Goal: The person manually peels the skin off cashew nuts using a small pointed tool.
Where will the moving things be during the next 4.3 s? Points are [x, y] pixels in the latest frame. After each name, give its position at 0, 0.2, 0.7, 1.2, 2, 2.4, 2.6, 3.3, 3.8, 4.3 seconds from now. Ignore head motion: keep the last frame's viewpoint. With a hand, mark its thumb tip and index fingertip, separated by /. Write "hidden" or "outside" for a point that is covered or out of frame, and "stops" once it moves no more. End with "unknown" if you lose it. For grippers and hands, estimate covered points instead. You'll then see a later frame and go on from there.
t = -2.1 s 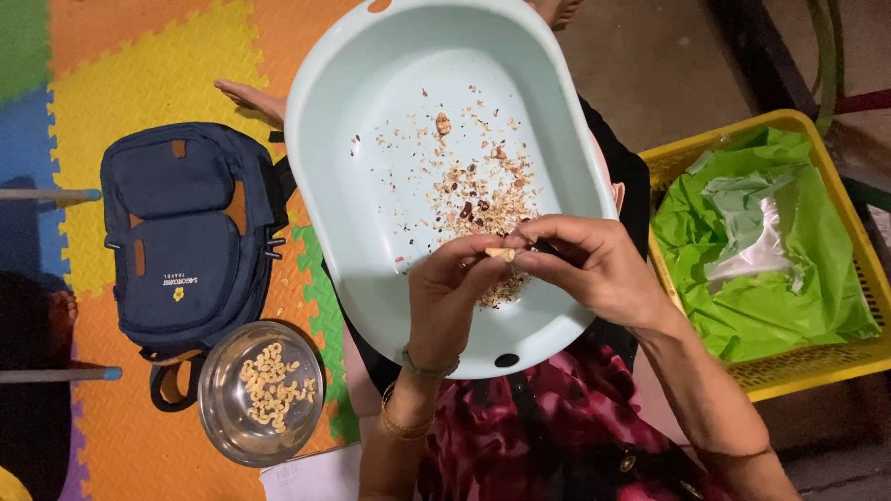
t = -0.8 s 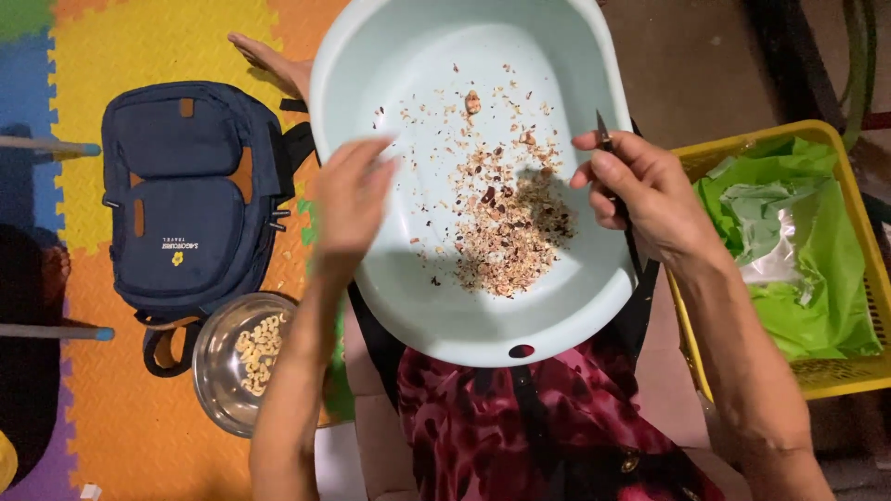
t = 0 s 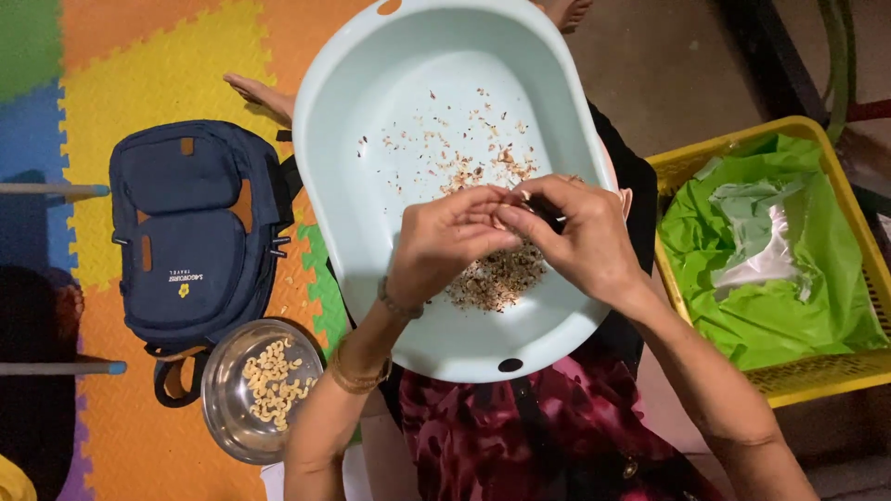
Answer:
small black-handled peeling knife: [543, 213] [556, 219] [557, 260] [575, 276] [589, 264] [588, 267] [589, 265] [582, 256] [583, 257] [562, 257]
cashew nut with patches of skin: [488, 206] [498, 230] [493, 242] [499, 246] [499, 250] [499, 245] [503, 244] [496, 242] stops
left hand: [511, 239]/[508, 196] [501, 249]/[500, 205] [494, 262]/[494, 224] [495, 266]/[498, 233] [506, 269]/[501, 230] [504, 265]/[502, 228] [507, 267]/[506, 229] [505, 263]/[500, 230] [508, 258]/[502, 223] [505, 259]/[498, 221]
right hand: [504, 216]/[509, 200] [506, 225]/[509, 212] [540, 279]/[523, 236] [528, 282]/[514, 255] [539, 257]/[526, 249] [540, 267]/[521, 247] [539, 265]/[521, 245] [528, 248]/[516, 235] [528, 245]/[515, 233] [534, 256]/[505, 240]

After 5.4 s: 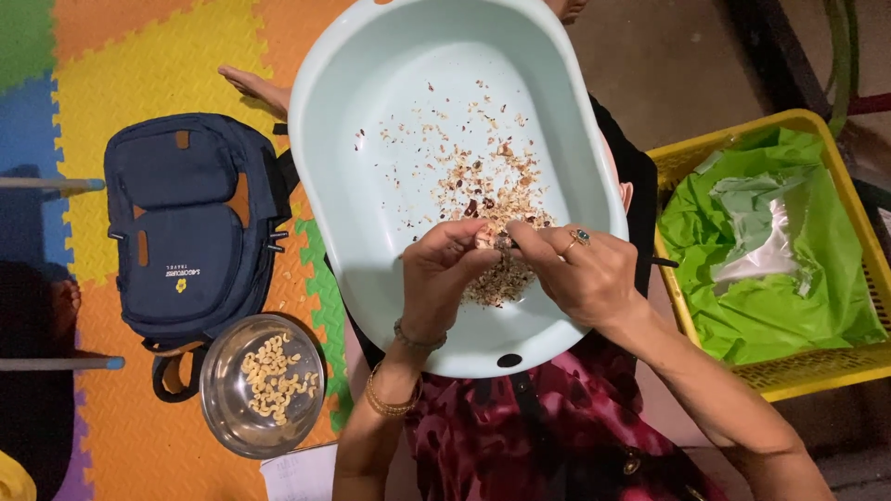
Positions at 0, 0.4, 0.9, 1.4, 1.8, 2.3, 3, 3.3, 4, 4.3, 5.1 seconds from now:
small black-handled peeling knife: [582, 250] [583, 250] [588, 260] [550, 249] [542, 266] [556, 258] [571, 266] [575, 262] [565, 258] [581, 236] [566, 269]
cashew nut with patches of skin: [484, 238] [483, 235] [481, 240] [487, 249] [495, 250] [498, 249] [493, 245] [491, 244] [467, 226] [468, 237] [482, 239]
left hand: [495, 255]/[487, 225] [491, 248]/[486, 223] [488, 258]/[486, 229] [494, 267]/[488, 233] [500, 260]/[501, 227] [502, 264]/[506, 229] [504, 265]/[491, 229] [502, 264]/[487, 232] [474, 241]/[464, 218] [471, 248]/[466, 228] [485, 255]/[474, 220]
right hand: [523, 242]/[510, 229] [534, 231]/[509, 220] [525, 240]/[516, 242] [522, 248]/[515, 229] [518, 268]/[507, 252] [525, 259]/[512, 246] [523, 261]/[507, 239] [520, 252]/[510, 240] [503, 227]/[500, 225] [526, 216]/[523, 203] [525, 265]/[504, 244]

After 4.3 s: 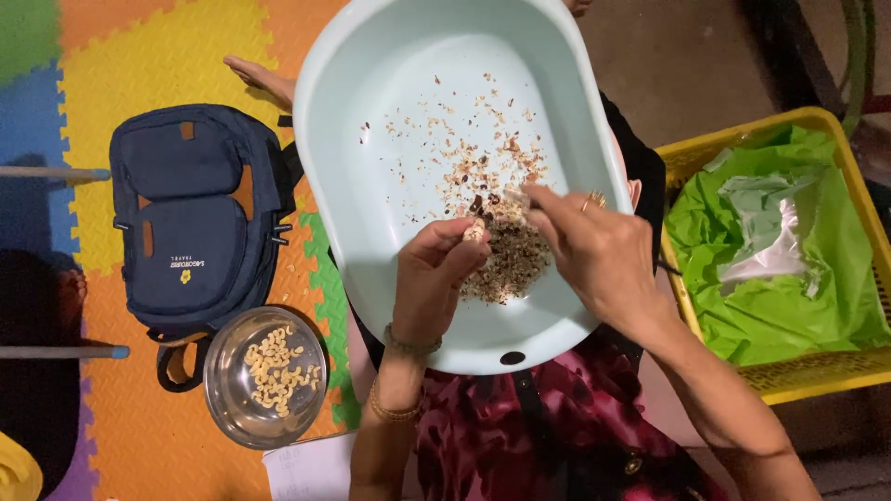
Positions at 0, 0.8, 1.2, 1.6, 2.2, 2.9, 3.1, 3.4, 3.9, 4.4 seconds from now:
small black-handled peeling knife: [589, 232] [574, 266] [578, 265] [578, 258] [578, 263] [567, 255] [567, 255] [570, 256] [571, 237] [568, 246]
cashew nut with patches of skin: [475, 232] [489, 234] [488, 235] [486, 239] [481, 232] [495, 219] [495, 222] [499, 218] [506, 236] [502, 235]
left hand: [477, 244]/[473, 223] [492, 251]/[482, 215] [493, 252]/[481, 221] [486, 258]/[481, 229] [474, 242]/[485, 214] [493, 243]/[492, 211] [495, 239]/[492, 210] [492, 231]/[492, 209] [510, 254]/[509, 217] [505, 254]/[506, 216]
right hand: [533, 212]/[531, 199] [532, 261]/[511, 240] [531, 260]/[512, 241] [526, 250]/[510, 239] [527, 257]/[512, 241] [529, 249]/[512, 228] [532, 248]/[515, 225] [533, 245]/[517, 222] [546, 243]/[537, 212] [545, 244]/[525, 227]

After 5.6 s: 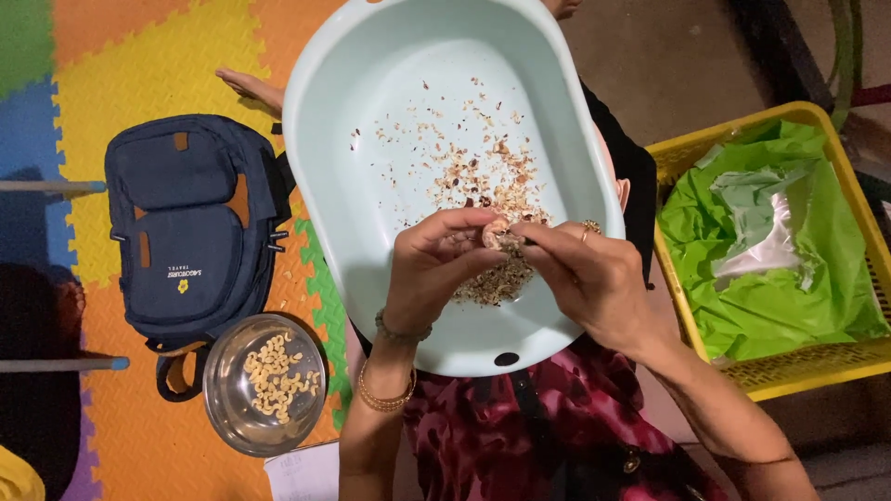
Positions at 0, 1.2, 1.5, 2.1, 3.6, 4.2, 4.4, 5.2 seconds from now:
small black-handled peeling knife: [574, 260] [577, 264] [585, 264] [590, 252] [584, 265] stops
cashew nut with patches of skin: [496, 234] [489, 239] [489, 239] [502, 255] [499, 229] [501, 230] [501, 231] [493, 233]
left hand: [496, 260]/[491, 218] [500, 266]/[488, 225] [496, 267]/[482, 227] [513, 284]/[500, 247] [487, 248]/[494, 214] [491, 248]/[497, 214] [493, 247]/[498, 217] [493, 250]/[488, 215]
right hand: [531, 248]/[515, 228] [526, 258]/[515, 243] [525, 255]/[516, 251] [533, 239]/[523, 234] [540, 249]/[529, 246] [538, 248]/[527, 247] [538, 250]/[527, 249] [532, 254]/[522, 253]

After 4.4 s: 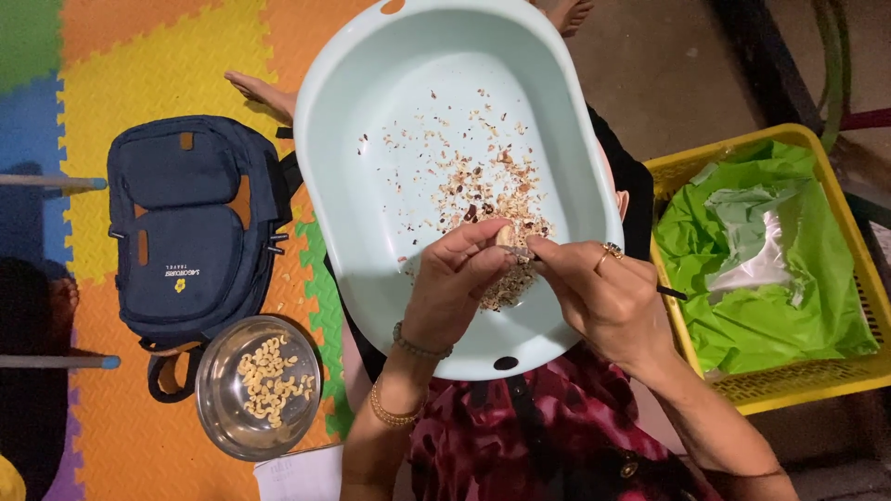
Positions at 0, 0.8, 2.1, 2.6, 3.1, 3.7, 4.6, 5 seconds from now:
left hand: [498, 252]/[503, 222] [498, 255]/[493, 220] [499, 258]/[487, 227] [503, 262]/[484, 239] [502, 266]/[483, 243] [504, 269]/[489, 241] [501, 260]/[493, 231] [503, 267]/[492, 242]
right hand: [543, 255]/[533, 254] [537, 260]/[528, 258] [533, 254]/[520, 246] [522, 252]/[513, 247] [540, 257]/[526, 252] [535, 251]/[527, 237] [534, 257]/[525, 252] [544, 244]/[534, 233]

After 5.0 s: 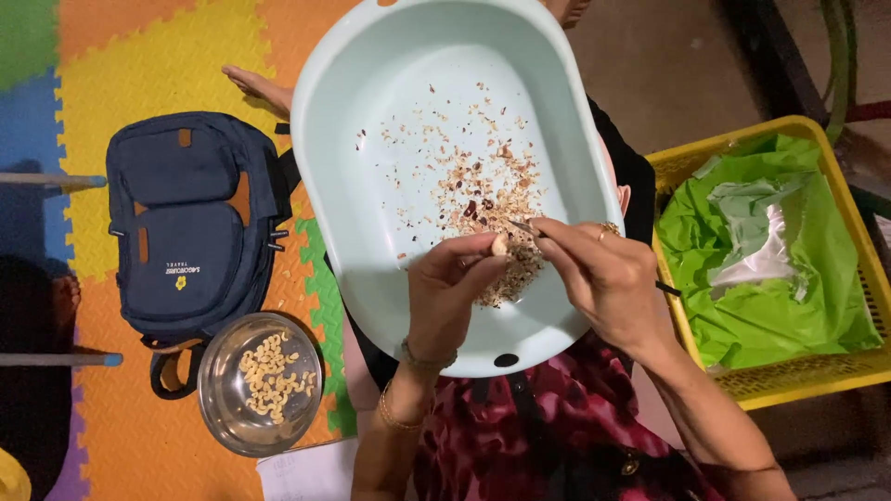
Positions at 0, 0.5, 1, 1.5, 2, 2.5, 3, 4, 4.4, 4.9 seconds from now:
small black-handled peeling knife: [592, 256] [589, 271] [593, 263] [578, 271] [584, 271] [583, 266] [588, 271] [577, 252] [548, 264] [549, 258]
cashew nut with patches of skin: [500, 245] [503, 238] [505, 253] [496, 236] [499, 241] [498, 247] [499, 247] [492, 233] [482, 230] [479, 230]
left hand: [504, 265]/[492, 239] [503, 258]/[490, 235] [508, 270]/[492, 251] [493, 252]/[491, 221] [501, 258]/[494, 232] [498, 262]/[492, 234] [502, 261]/[492, 239] [487, 242]/[483, 228] [480, 238]/[472, 226] [481, 240]/[470, 231]
right hand: [544, 242]/[535, 231] [540, 257]/[531, 253] [539, 241]/[530, 235] [538, 258]/[523, 245] [533, 255]/[524, 243] [543, 254]/[527, 239] [537, 251]/[525, 244] [546, 245]/[533, 229] [522, 257]/[511, 235] [521, 248]/[511, 228]

